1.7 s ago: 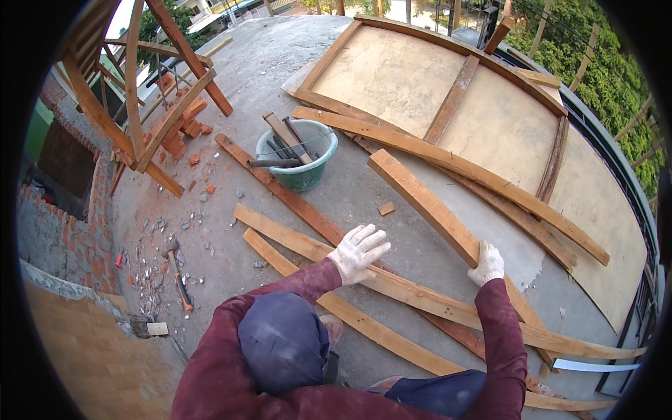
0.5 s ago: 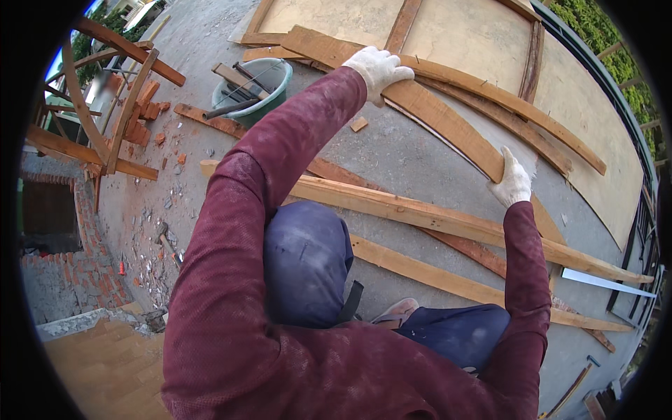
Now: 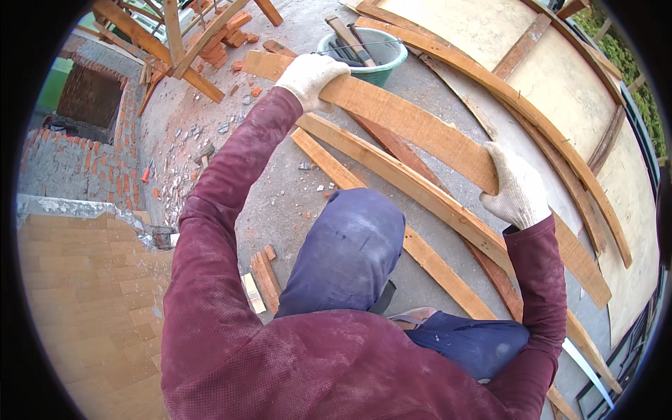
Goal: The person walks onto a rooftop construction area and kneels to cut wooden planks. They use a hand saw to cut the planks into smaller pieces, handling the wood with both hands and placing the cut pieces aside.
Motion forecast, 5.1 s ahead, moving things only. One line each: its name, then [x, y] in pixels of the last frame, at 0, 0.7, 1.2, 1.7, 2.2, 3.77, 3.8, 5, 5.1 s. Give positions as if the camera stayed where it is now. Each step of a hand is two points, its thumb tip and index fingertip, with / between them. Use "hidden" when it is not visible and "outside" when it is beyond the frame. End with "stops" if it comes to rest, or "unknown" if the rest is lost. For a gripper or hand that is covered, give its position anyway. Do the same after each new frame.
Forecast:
short wooden plank: [441, 142] [385, 159] [359, 156] [347, 155] [372, 185] [455, 213] [455, 213] [396, 171] [395, 172]
left hand: [327, 102]/[346, 73] [347, 156]/[354, 126] [275, 103]/[282, 112] [265, 105]/[277, 117] [256, 108]/[268, 115] [403, 189]/[415, 172] [404, 189]/[415, 172] [409, 209]/[447, 178] [410, 208]/[448, 180]
right hand: [488, 190]/[490, 147] [454, 209]/[458, 188] [437, 219]/[438, 192] [432, 225]/[429, 192] [408, 216]/[418, 187] [551, 293]/[545, 284] [551, 291]/[545, 283] [473, 226]/[467, 228] [471, 228]/[463, 228]

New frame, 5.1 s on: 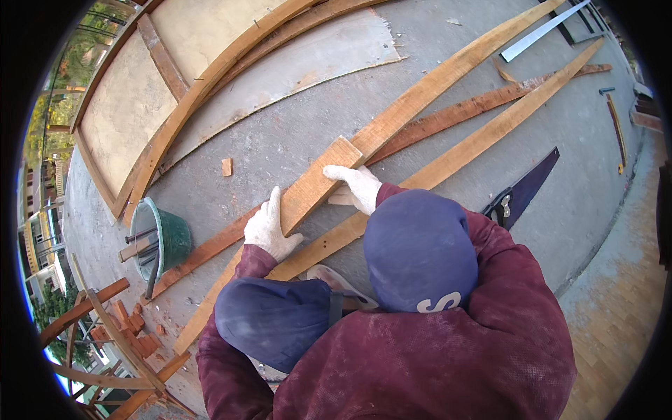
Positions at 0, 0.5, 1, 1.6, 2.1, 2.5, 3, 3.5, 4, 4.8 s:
hand saw with dark handle: [520, 196] [520, 196] [520, 196] [590, 195] [439, 152] [403, 189] [411, 199] [409, 196] [415, 193] [380, 158]
left hand: [296, 235]/[273, 188] [290, 232]/[274, 193] [289, 234]/[272, 196] [291, 208]/[280, 183] [293, 197]/[287, 180] [290, 201]/[282, 188] [284, 207]/[274, 192] [285, 207]/[276, 190] [286, 205]/[277, 188] [301, 221]/[280, 187]
right hand: [329, 170]/[335, 170] [405, 162]/[402, 157] [477, 237]/[489, 223] [589, 239]/[592, 235] [491, 269]/[513, 223] [446, 255]/[453, 224] [461, 266]/[462, 235] [463, 262]/[460, 232] [466, 255]/[462, 232] [427, 218]/[424, 192]

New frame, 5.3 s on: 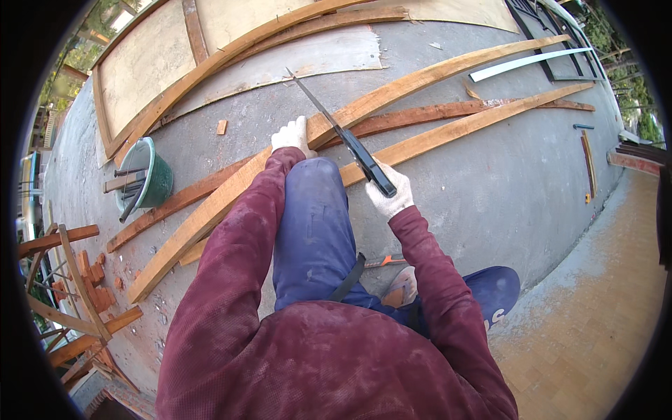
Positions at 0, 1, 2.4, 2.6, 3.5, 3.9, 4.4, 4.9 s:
short wooden plank: [231, 189] [226, 196] [188, 187] stops
long light wooden plank: [344, 118] [344, 118] [338, 121] [336, 122] [336, 120] [325, 129] [300, 106] [328, 153]
hand saw with dark handle: [341, 132] [384, 197] [351, 147] [369, 175] [349, 139] [349, 134] [341, 115] [362, 164]
left hand: [315, 154]/[301, 120] [307, 152]/[298, 125] [319, 151]/[300, 132] [318, 154]/[300, 137] [319, 154]/[301, 135] [286, 177]/[275, 149] [257, 161]/[249, 132] [291, 197]/[279, 177]
right hand: [370, 183]/[371, 161] [418, 249]/[416, 225] [380, 198]/[381, 172] [407, 238]/[408, 211] [380, 186]/[379, 169] [381, 186]/[381, 168] [383, 184]/[385, 154] [397, 230]/[398, 201]

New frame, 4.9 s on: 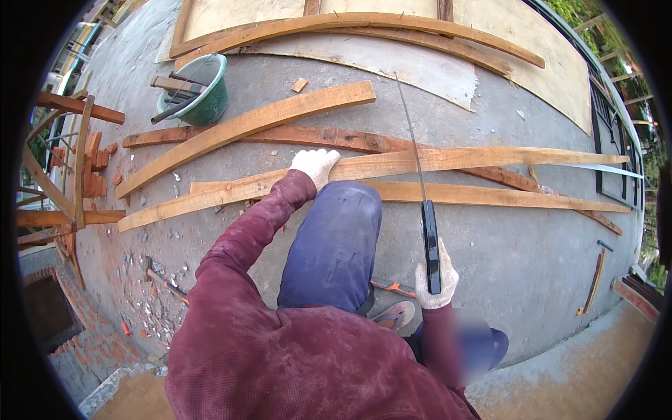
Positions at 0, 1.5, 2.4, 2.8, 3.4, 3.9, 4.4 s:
long light wooden plank: [399, 163] [405, 193] [411, 143] [392, 143] [411, 139] [410, 148] [407, 150]
hand saw with dark handle: [423, 189] [421, 216] [419, 173] [421, 161] [424, 164] [417, 172] [427, 197]
left hand: [337, 185]/[333, 160] [314, 195]/[314, 167] [313, 170]/[317, 139] [315, 166]/[320, 139] [315, 165]/[317, 139] [369, 174]/[362, 134] [369, 168]/[358, 148]
right hand: [425, 264]/[440, 239] [422, 289]/[439, 267] [419, 233]/[437, 206] [430, 232]/[444, 206] [431, 232]/[446, 205] [420, 231]/[434, 204] [436, 258]/[446, 232]

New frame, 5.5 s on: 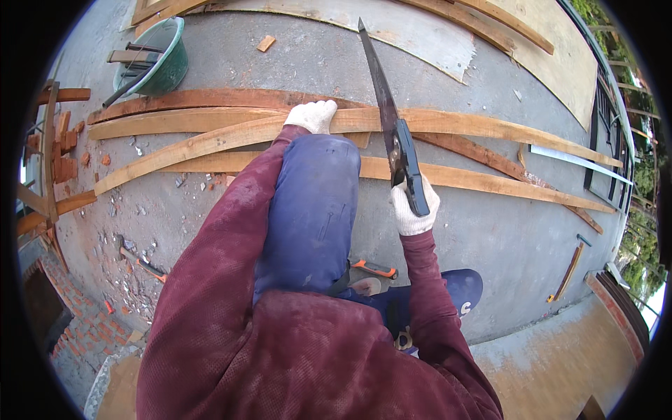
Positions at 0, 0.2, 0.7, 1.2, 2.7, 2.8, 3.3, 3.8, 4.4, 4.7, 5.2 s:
long light wooden plank: [394, 120] [391, 121] [390, 121] [392, 121] [389, 121] [388, 122] [390, 121] [390, 122] [387, 126] [391, 121] [376, 120]
hand saw with dark handle: [392, 126] [400, 182] [399, 178] [395, 162] [394, 143] [400, 191] [398, 175] [396, 160] [403, 209] [393, 141] [389, 133]
right hand: [399, 196]/[404, 189] [409, 261]/[419, 235] [406, 255]/[412, 237] [401, 243]/[410, 228] [399, 219]/[409, 201] [405, 273]/[415, 251] [405, 256]/[413, 234] [402, 234]/[406, 228] [401, 276]/[415, 261] [399, 214]/[406, 197] [392, 204]/[407, 179]

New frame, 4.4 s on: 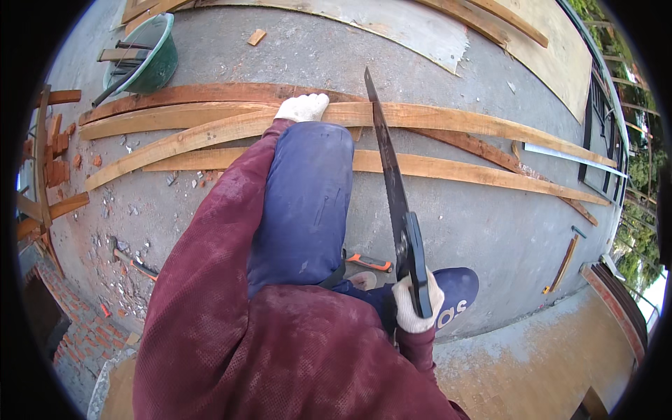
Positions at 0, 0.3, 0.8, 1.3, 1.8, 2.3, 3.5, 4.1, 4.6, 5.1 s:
long light wooden plank: [380, 114] [383, 109] [368, 109] [378, 110] [379, 111] [377, 111] [355, 110] [342, 111] [346, 112] [261, 119]
hand saw with dark handle: [397, 197] [386, 129] [382, 121] [385, 137] [389, 161] [392, 183] [379, 140] [534, 298] [491, 241] hidden
left hand: [324, 122]/[322, 104] [326, 123]/[322, 99] [324, 127]/[317, 99] [329, 126]/[320, 100] [329, 129]/[321, 102] [330, 130]/[322, 102] [332, 127]/[323, 101] [325, 109]/[330, 85] [321, 111]/[329, 90] [195, 156]/[183, 123]
right hand: [397, 265]/[410, 250] [393, 203]/[400, 185] [386, 193]/[401, 167] [396, 210]/[399, 196] [403, 233]/[405, 229] [405, 251]/[409, 236] [386, 207]/[397, 185] [491, 339]/[520, 333] [410, 317]/[427, 307] [382, 146]/[373, 105]

